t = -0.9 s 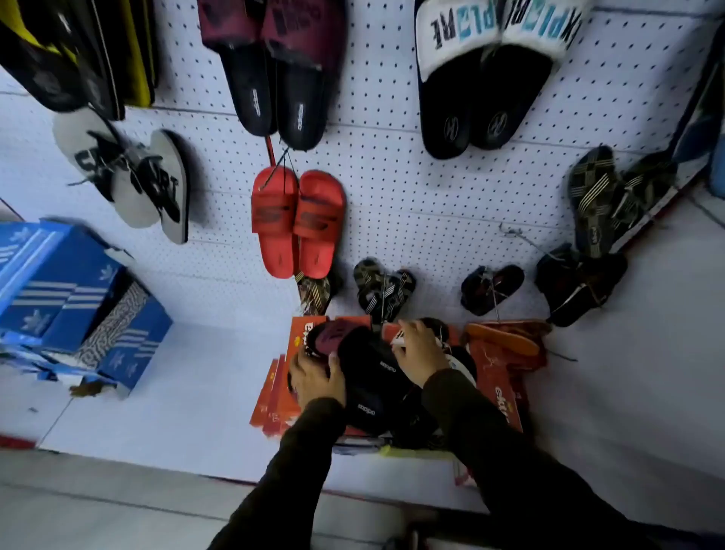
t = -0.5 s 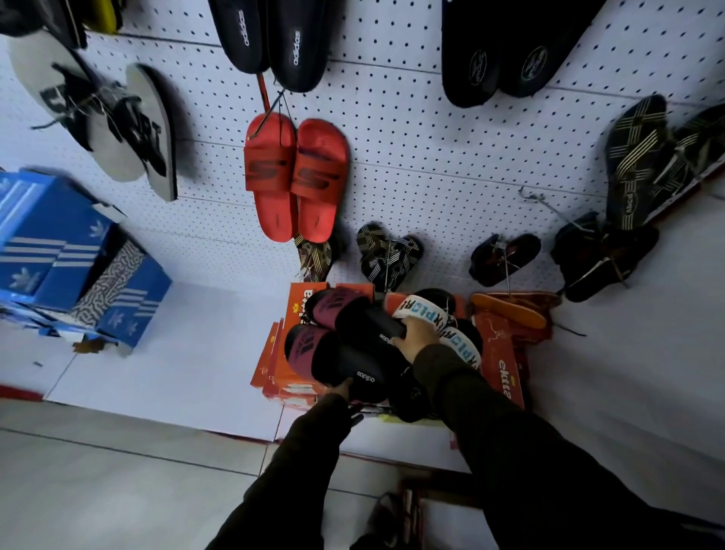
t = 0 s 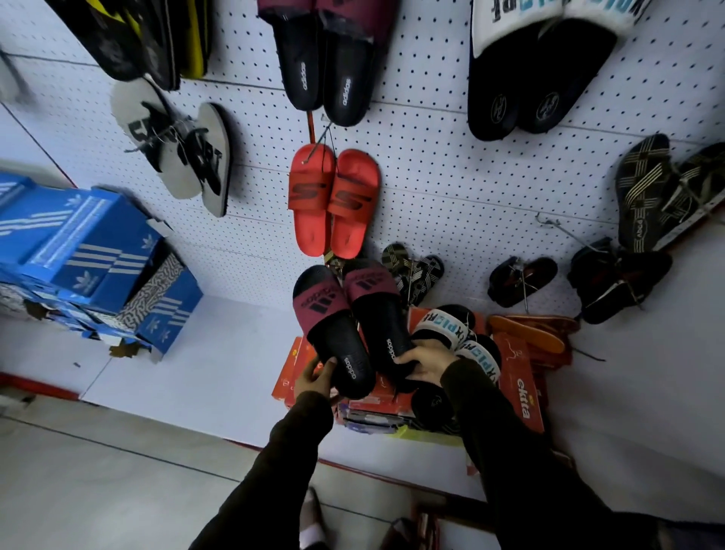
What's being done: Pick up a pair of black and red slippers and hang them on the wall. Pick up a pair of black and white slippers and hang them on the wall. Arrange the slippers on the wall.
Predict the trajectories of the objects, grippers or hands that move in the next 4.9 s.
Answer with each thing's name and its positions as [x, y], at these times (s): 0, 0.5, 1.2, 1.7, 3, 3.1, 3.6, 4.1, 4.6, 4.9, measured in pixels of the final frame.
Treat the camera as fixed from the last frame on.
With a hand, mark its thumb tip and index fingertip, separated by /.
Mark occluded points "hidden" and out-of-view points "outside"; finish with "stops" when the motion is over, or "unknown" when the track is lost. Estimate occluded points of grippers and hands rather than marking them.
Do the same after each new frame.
black and dark red Adidas slipper pair: [353, 325] [331, 180] [303, 19] [298, 35] stops
black and white Explore slipper pair: [457, 354] hidden hidden hidden [462, 318] [468, 294] [540, 132] [611, 8] [600, 12] [584, 11]
left hand: [336, 359]/[326, 355] [286, 232]/[276, 216] [242, 60]/[234, 55] [279, 147]/[255, 142] [414, 366]/[404, 354] [418, 347]/[410, 334] [457, 222]/[443, 201] [503, 121]/[485, 105] [517, 73]/[498, 19] [558, 56]/outside
right hand: [395, 365]/[393, 350] [368, 257]/[380, 224] [348, 116]/[368, 83] [344, 187]/[361, 171] [469, 381]/[481, 361] [477, 359]/[492, 335] [546, 233]/[575, 202] [618, 134]/[647, 102] [625, 74]/[691, 9] [594, 55]/outside

